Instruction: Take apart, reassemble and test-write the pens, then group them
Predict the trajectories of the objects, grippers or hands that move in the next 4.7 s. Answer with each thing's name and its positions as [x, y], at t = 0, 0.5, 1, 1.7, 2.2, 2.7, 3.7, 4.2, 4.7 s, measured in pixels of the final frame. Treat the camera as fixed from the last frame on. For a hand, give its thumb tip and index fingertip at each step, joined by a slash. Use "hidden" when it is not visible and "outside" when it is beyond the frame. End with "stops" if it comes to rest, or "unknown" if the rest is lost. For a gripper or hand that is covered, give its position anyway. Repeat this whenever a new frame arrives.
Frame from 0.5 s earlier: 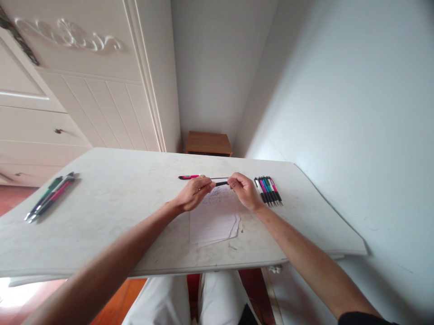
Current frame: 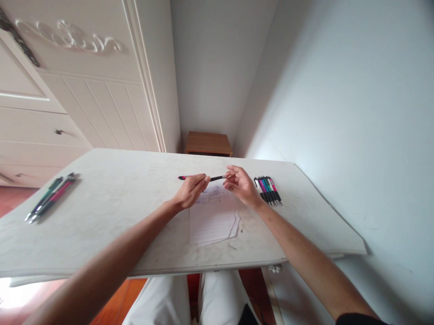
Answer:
small silver pen tip: [225, 176] [225, 178] [226, 179] [228, 179] [230, 180] [235, 178] hidden hidden hidden
left hand: [210, 177]/[203, 191] [213, 181]/[205, 194] [212, 180]/[204, 193] [212, 182]/[206, 194] [212, 181]/[205, 194] [209, 183]/[211, 184] [209, 183]/[211, 181] stops
right hand: [225, 185]/[226, 170] [227, 178]/[225, 185] [226, 183]/[223, 170] [225, 182]/[224, 186] [227, 181]/[229, 180] [237, 177]/[232, 177] [231, 180]/[226, 173] [227, 180]/[224, 181] [227, 176]/[223, 178]

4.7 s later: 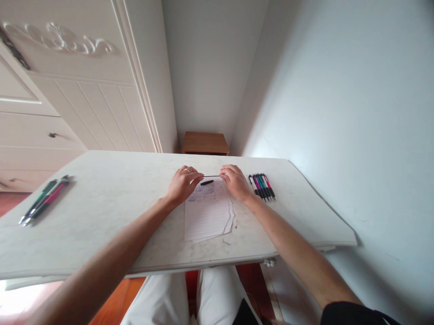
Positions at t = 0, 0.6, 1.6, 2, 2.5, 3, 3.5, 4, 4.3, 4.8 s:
pink pen barrel: [182, 176] [182, 176] [182, 176] [182, 176] [182, 176] [183, 176] [163, 167] [168, 171] [167, 170] [175, 174]
left hand: [203, 177]/[205, 177] [199, 175]/[202, 177] [182, 168]/[191, 163] [169, 171]/[177, 175] [177, 170]/[183, 171] [184, 176]/[184, 177] [169, 167]/[173, 173] [176, 173]/[178, 174] [176, 172]/[179, 174] [182, 177]/[183, 177]
right hand: [221, 174]/[217, 177] [231, 170]/[227, 172] [239, 163]/[236, 168] [238, 167]/[239, 177] [236, 168]/[237, 177] [232, 169]/[235, 179] [220, 170]/[222, 178] [198, 173]/[196, 174] [196, 173]/[195, 176] [202, 172]/[202, 175]

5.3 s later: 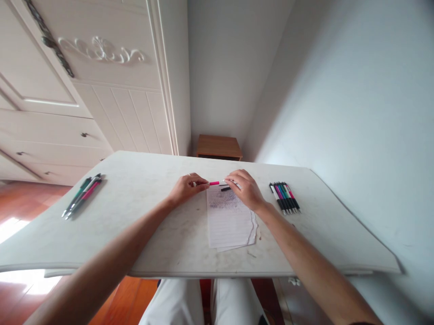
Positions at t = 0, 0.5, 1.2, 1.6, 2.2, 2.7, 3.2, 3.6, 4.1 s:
left hand: [209, 185]/[209, 185] [211, 186]/[211, 186] [210, 184]/[210, 184] [207, 180]/[207, 181] [206, 179]/[205, 180] [202, 182]/[202, 182] stops
right hand: [227, 181]/[224, 182] [224, 183]/[221, 184] [228, 181]/[225, 180] [239, 179]/[235, 179] [235, 183]/[234, 185] [234, 184]/[233, 186] [235, 184]/[234, 187] [237, 184]/[236, 186] [240, 185]/[238, 186]

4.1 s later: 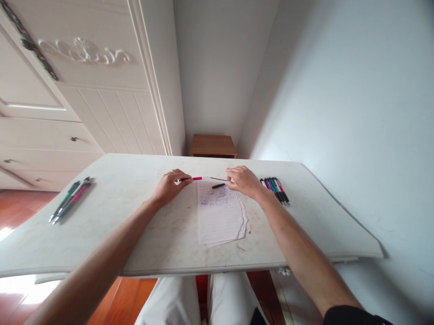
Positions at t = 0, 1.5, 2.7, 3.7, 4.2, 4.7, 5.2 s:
pink pen barrel: [193, 179] [198, 185] [201, 185] [200, 182] stops
left hand: [192, 180]/[192, 179] [198, 184]/[199, 183] [200, 187]/[201, 185] [199, 184]/[200, 183] stops
right hand: [231, 182]/[229, 183] [224, 184]/[221, 185] [224, 185]/[222, 185] [220, 181]/[216, 176] [246, 174]/[242, 175] [244, 177]/[242, 180] [228, 178]/[226, 181]

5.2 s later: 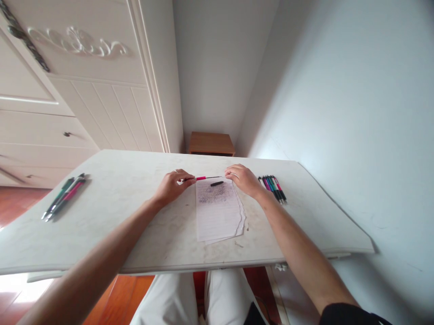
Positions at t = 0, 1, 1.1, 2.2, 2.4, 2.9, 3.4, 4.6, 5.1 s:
right hand: [226, 175]/[225, 179] [226, 176]/[223, 179] [226, 176]/[223, 179] [225, 177]/[222, 181] [225, 177]/[222, 181] [224, 180]/[222, 184] [225, 179]/[222, 183] [222, 175]/[218, 178] [239, 171]/[237, 174]

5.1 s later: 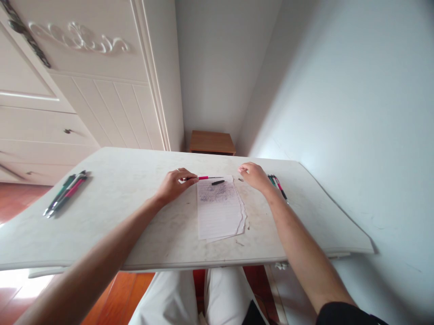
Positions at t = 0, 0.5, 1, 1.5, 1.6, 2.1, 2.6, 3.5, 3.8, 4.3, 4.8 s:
black pen grip section: [218, 182] [218, 183] [228, 169] [226, 168] [226, 168] [226, 169] [219, 173] [213, 177] stops
right hand: [240, 170]/[238, 173] [224, 182]/[221, 182] [235, 169]/[233, 170] [232, 167]/[231, 166] [233, 168]/[232, 167] [232, 169]/[231, 168] [225, 173]/[225, 172] [219, 175]/[218, 177] [218, 174]/[218, 178] [218, 172]/[217, 179] [217, 171]/[217, 181]

